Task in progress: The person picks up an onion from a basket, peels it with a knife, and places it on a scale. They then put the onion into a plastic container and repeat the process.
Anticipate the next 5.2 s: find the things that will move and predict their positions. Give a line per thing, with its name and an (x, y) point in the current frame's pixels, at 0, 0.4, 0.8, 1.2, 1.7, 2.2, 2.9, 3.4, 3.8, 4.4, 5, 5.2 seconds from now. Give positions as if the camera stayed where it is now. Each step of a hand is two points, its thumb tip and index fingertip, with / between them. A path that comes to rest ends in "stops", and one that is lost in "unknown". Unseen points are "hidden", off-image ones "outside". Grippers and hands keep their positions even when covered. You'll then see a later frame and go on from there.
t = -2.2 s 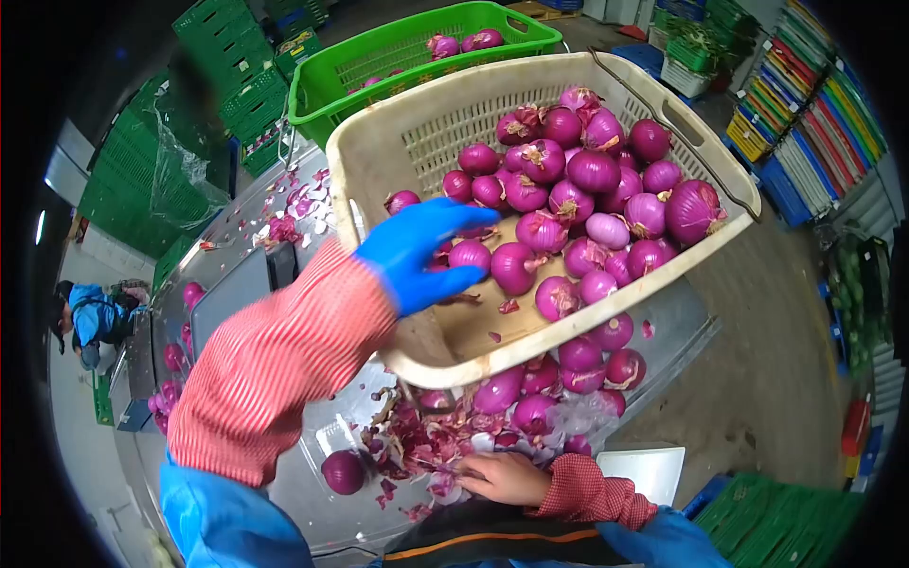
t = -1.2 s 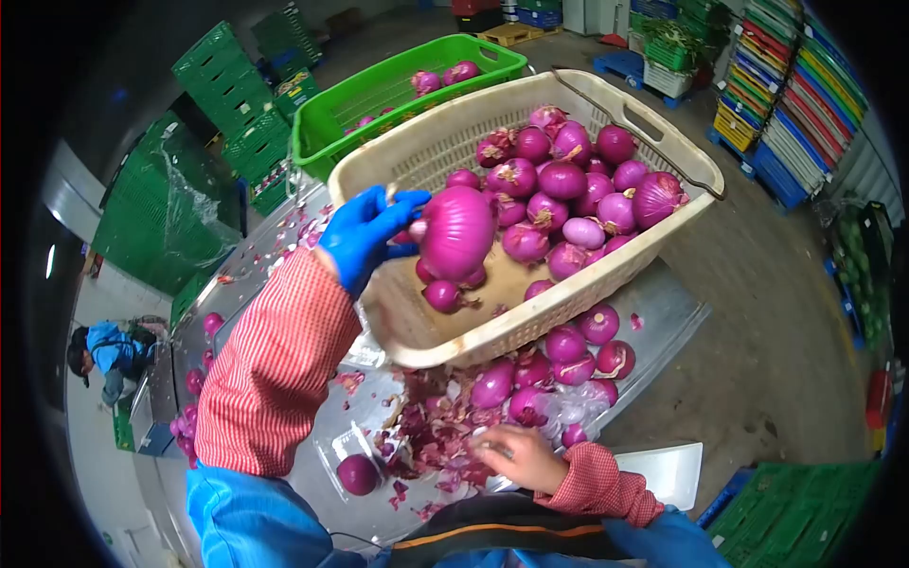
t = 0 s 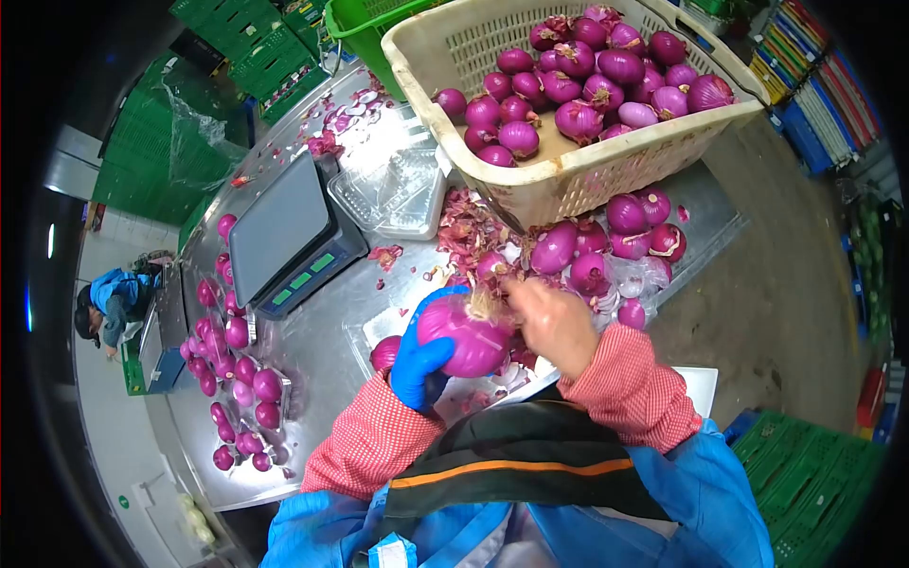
large red onion: (463, 334) (458, 316) (452, 320) (462, 326) (455, 311) (458, 311) (467, 325) (478, 332) (463, 334) (395, 324) (393, 323) (370, 326)
peeled red onion: (386, 355) (386, 355) (386, 355) (386, 355) (386, 355) (386, 355) (386, 355) (386, 355) (386, 355) (398, 360) (408, 364) (373, 368)
curved knife: (494, 315) (484, 349) (501, 336) (485, 344) (482, 317) (514, 308) (479, 329) (487, 307) (478, 329) (467, 287) (383, 301) (377, 314)
clear plastic clamshell container: (378, 341) (378, 341) (378, 341) (378, 341) (378, 341) (378, 341) (378, 341) (378, 341) (378, 341) (378, 341) (398, 347) (368, 349)
left hand: (443, 351)/(460, 291) (451, 324)/(448, 280) (434, 319)/(449, 284) (454, 324)/(464, 289) (480, 336)/(434, 272) (465, 317)/(436, 274) (483, 357)/(457, 284) (501, 370)/(473, 286) (481, 365)/(453, 297) (415, 337)/(377, 304) (375, 353)/(369, 358) (336, 347)/(327, 347)
right hand: (529, 303)/(526, 288) (501, 334)/(502, 307) (503, 343)/(493, 306) (506, 312)/(513, 296) (517, 324)/(521, 315) (505, 330)/(509, 278) (522, 315)/(506, 295) (527, 307)/(514, 283) (478, 360)/(468, 292) (460, 334)/(464, 310) (393, 328)/(398, 311) (383, 334)/(385, 315)

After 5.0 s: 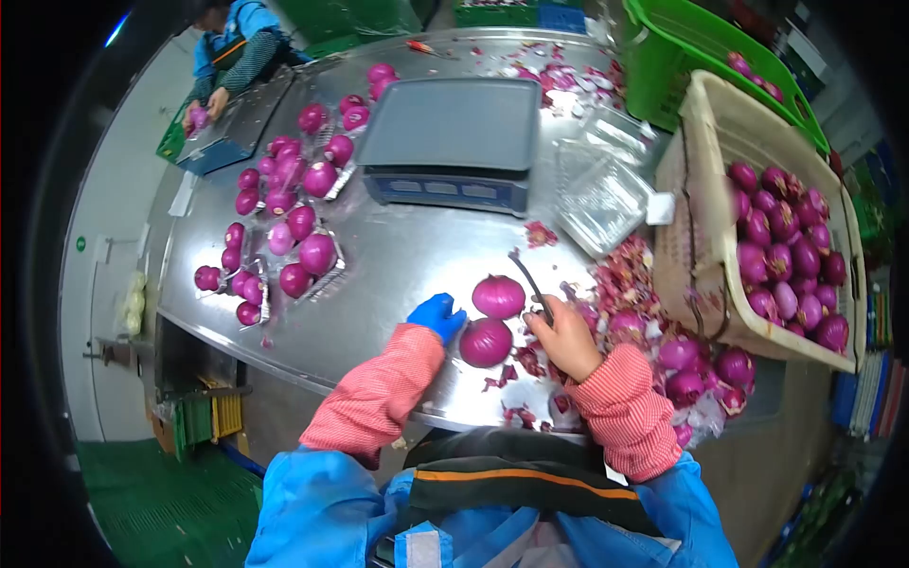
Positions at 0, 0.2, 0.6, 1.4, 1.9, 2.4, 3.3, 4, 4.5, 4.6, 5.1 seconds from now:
large red onion: (498, 297) (483, 286) (423, 253) (386, 224) stops
peeled red onion: (486, 342) (454, 325) (397, 284) (361, 254) stops
curved knife: (534, 287) (522, 294) (569, 209) (572, 239) (574, 261) (559, 263) (569, 261) (497, 258) (529, 249) (532, 248) hidden
clear plastic clamshell container: (486, 319) (462, 304) (410, 268) (373, 241) stops
clear plastic clamshell container: (599, 202) (599, 202) (598, 193) (556, 227) (538, 296) (507, 293) (516, 288) (503, 271) (501, 268) (505, 268) (453, 243)
left hand: (464, 312)/(450, 308) (432, 279)/(420, 270) (396, 246)/(391, 239) (544, 297)/(520, 192) (536, 316)/(520, 244) (501, 293)/(492, 248) (491, 284)/(478, 244) (470, 264)/(481, 248) (493, 281)/(477, 235) (493, 282)/(477, 237) (421, 235)/(451, 235)
right hand: (529, 319)/(536, 304) (517, 318)/(526, 300) (573, 238)/(604, 200) (545, 276)/(563, 268) (542, 302)/(548, 301) (519, 302)/(520, 300) (537, 302)/(540, 300) (489, 287)/(500, 278) (493, 291)/(496, 294) (495, 289)/(498, 293) (517, 306)/(532, 301)

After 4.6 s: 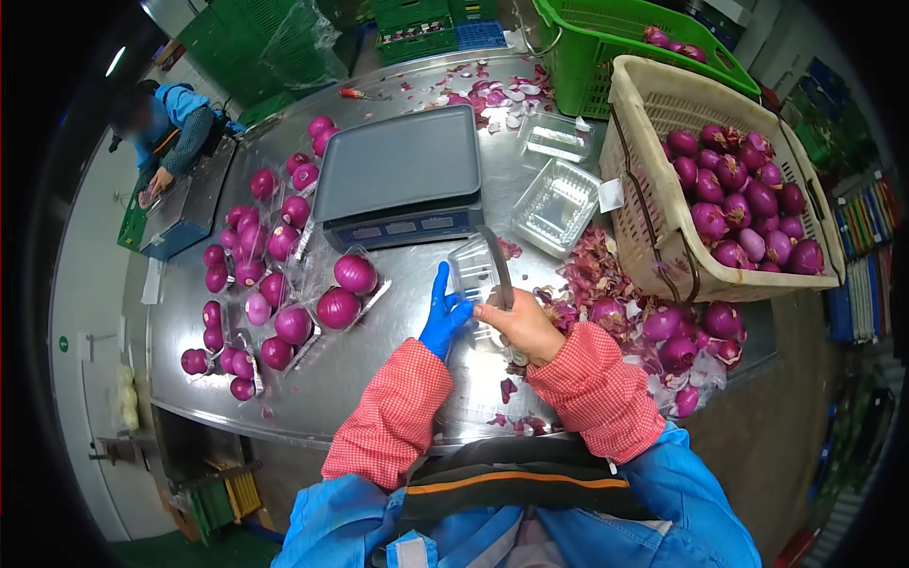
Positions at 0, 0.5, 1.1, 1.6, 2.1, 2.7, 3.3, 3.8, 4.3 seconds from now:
round red onion: hidden hidden (689, 210) (680, 214) (674, 217) (692, 293) (629, 336) (630, 332) (643, 336)
curved knife: (498, 264) hidden hidden hidden hidden (717, 325) (682, 342) (662, 342) (692, 366)
clear plastic clamshell container: (479, 288) (425, 277) (460, 279) stops
left hand: (471, 305)/(445, 266) (392, 276)/(420, 270) (428, 215)/(431, 186) (689, 213)/(705, 214) (673, 222)/(681, 213) (729, 330)/(722, 254) (665, 373)/(660, 300) (659, 367)/(659, 292) (654, 348)/(644, 308)
right hand: (474, 310)/(477, 313) (498, 320)/(511, 312) (525, 452)/(533, 438) (633, 381)/(620, 372) (659, 373)/(649, 367) (731, 335)/(740, 319) (692, 353)/(695, 337) (680, 358)/(686, 350) (681, 368)/(687, 329)

